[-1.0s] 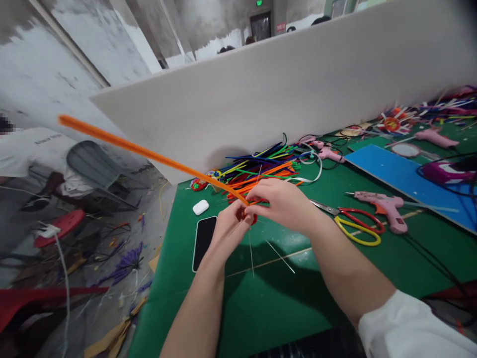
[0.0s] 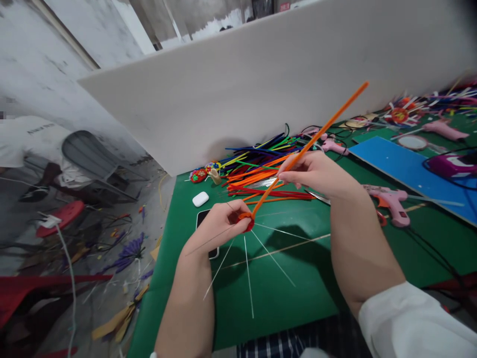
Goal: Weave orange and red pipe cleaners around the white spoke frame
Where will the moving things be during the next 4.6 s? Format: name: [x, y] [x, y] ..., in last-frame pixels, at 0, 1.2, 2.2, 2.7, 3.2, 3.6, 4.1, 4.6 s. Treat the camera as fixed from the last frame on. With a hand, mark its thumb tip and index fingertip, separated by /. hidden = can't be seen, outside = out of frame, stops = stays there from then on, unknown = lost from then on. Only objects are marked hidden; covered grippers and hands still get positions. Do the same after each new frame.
white spoke frame with woven red-orange center: [247, 222] [233, 225] [236, 212] [237, 208] [237, 207] [237, 206] [240, 203] [241, 201]
orange pipe cleaner: [306, 149] [239, 212] [243, 202] [241, 198] [240, 196] [240, 195] [243, 193] [244, 192]
left hand: [250, 220]/[250, 221] [238, 222]/[244, 220] [241, 206]/[238, 207] [241, 200]/[234, 202] [240, 198]/[235, 201] [239, 198]/[233, 198] [253, 200]/[248, 193] [251, 198]/[247, 192]
right hand: [280, 176]/[279, 177] [252, 210]/[235, 208] [256, 203]/[252, 207] [254, 201]/[250, 205] [251, 200]/[247, 206] [246, 199]/[246, 204] [252, 196]/[255, 201] [255, 197]/[252, 202]

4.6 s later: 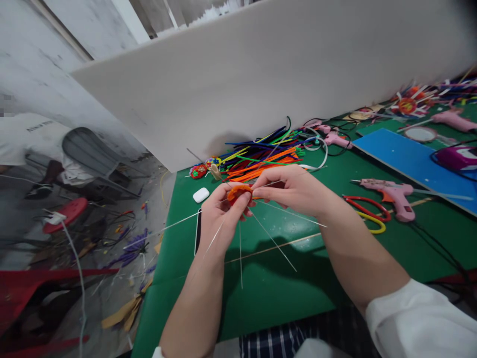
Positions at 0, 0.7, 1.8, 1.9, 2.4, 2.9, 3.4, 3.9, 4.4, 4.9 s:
orange pipe cleaner: [243, 188] [246, 189] [244, 187] [244, 188] [244, 189] [245, 191] [243, 191] [244, 191] [246, 193] [326, 186]
left hand: [251, 194]/[247, 188] [243, 191]/[239, 187] [246, 193]/[242, 185] [247, 194]/[244, 185] [248, 195]/[245, 188] [247, 195]/[249, 195] [245, 195]/[247, 202] [246, 196]/[247, 205] [248, 196]/[249, 206] [248, 198]/[248, 213]
right hand: [255, 193]/[252, 198] [257, 200]/[244, 199] [262, 194]/[256, 190] [261, 194]/[255, 191] [257, 194]/[255, 195] [259, 190]/[256, 191] [258, 196]/[253, 197] [260, 196]/[257, 197] [262, 195]/[261, 197] [262, 184]/[259, 188]

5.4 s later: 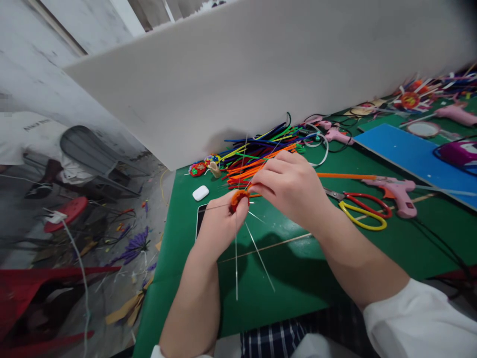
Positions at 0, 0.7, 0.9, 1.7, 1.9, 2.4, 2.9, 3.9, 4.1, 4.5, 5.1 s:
white spoke frame with woven red-orange center: [239, 201] [228, 223] [225, 224] [227, 197] [225, 193] [226, 193] [223, 193] [234, 199] [236, 198] [238, 202] [222, 191]
orange pipe cleaner: [322, 176] [268, 206] [258, 202] [309, 187] [319, 203] [231, 183] [225, 183] [233, 191] [235, 191] [237, 195] hidden
left hand: [246, 198]/[243, 216] [240, 227]/[234, 240] [233, 226]/[229, 237] [235, 196]/[230, 215] [233, 190]/[231, 211] [233, 187]/[235, 200] [228, 185]/[234, 198] [233, 196]/[234, 194] [235, 196]/[235, 196] [240, 199]/[240, 196] [222, 186]/[219, 186]
right hand: [254, 183]/[257, 185] [273, 211]/[266, 214] [264, 200]/[262, 207] [244, 193]/[236, 194] [244, 192]/[238, 193] [240, 192]/[240, 192] [235, 192]/[238, 192] [244, 195]/[245, 196] [245, 195]/[245, 198] [245, 199]/[244, 201] [270, 163]/[271, 170]

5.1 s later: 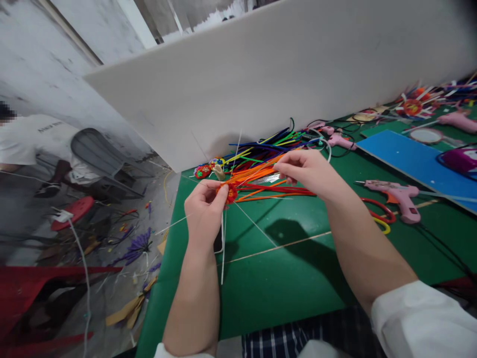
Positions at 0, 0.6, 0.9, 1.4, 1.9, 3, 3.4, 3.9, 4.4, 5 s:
white spoke frame with woven red-orange center: [229, 193] [244, 200] [246, 200] [250, 201] [253, 203] [256, 204] stops
orange pipe cleaner: [265, 167] [316, 144] [314, 139] [300, 131] [346, 142] [290, 113] [157, 259] [158, 220] [159, 211] [177, 236]
left hand: [229, 187]/[226, 188] [245, 191]/[238, 192] [248, 192]/[241, 193] [251, 193]/[247, 195] [255, 196]/[250, 197] [258, 197]/[254, 199] [261, 197]/[255, 200] [259, 198]/[256, 198] [260, 198]/[257, 199] [261, 200]/[256, 194]
right hand: [275, 167]/[276, 173] [254, 188]/[249, 187] [255, 190]/[254, 191] [257, 191]/[255, 189] [262, 195]/[260, 194] [261, 198]/[262, 195] [258, 200]/[260, 197] [259, 198]/[261, 197] [262, 199]/[261, 200] [263, 196]/[262, 193]

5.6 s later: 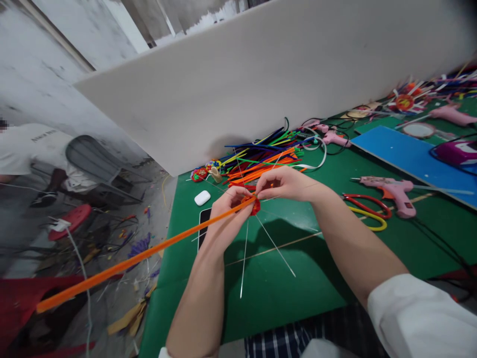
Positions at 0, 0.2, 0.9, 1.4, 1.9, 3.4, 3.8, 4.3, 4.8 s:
white spoke frame with woven red-orange center: [252, 206] [246, 202] [246, 208] [249, 204] [253, 224] [241, 229] [240, 216] [238, 206] [235, 200]
orange pipe cleaner: [153, 251] [160, 234] [183, 257] [317, 156] [307, 150] [299, 174] [322, 186] [244, 196] [241, 191]
left hand: [256, 202]/[251, 196] [248, 199]/[246, 194] [249, 206]/[251, 201] [252, 204]/[256, 203] [260, 221]/[260, 220] [245, 222]/[246, 225] [245, 208]/[244, 209] [242, 196]/[239, 196] [238, 191]/[235, 191]
right hand: [259, 196]/[259, 195] [278, 166]/[276, 166] [249, 209]/[243, 211] [265, 193]/[262, 195] [287, 162]/[288, 167] [254, 209]/[241, 214] [255, 200]/[250, 204] [253, 198]/[248, 200] [250, 197]/[243, 197]

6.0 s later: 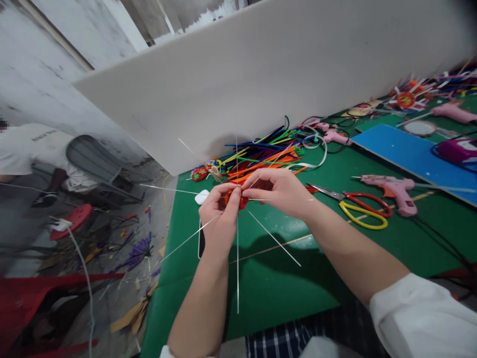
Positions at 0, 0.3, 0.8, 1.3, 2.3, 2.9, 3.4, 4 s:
white spoke frame with woven red-orange center: [237, 197] [242, 195] [246, 203] [246, 206] [236, 197] [237, 201] [235, 199] [232, 197]
orange pipe cleaner: hidden hidden hidden hidden [329, 166] [305, 141] [294, 149] [300, 151]
left hand: [240, 190]/[239, 187] [246, 201]/[243, 182] [240, 210]/[244, 189] [254, 200]/[247, 196] [238, 189]/[229, 185] [241, 191]/[232, 187] [239, 190]/[232, 187] [236, 189]/[230, 187]
right hand: [244, 193]/[241, 193] [249, 189]/[249, 189] [252, 194]/[253, 193] [252, 199]/[250, 198] [250, 179]/[241, 175] [257, 173]/[251, 183] [292, 145]/[280, 157] [291, 157]/[288, 162]

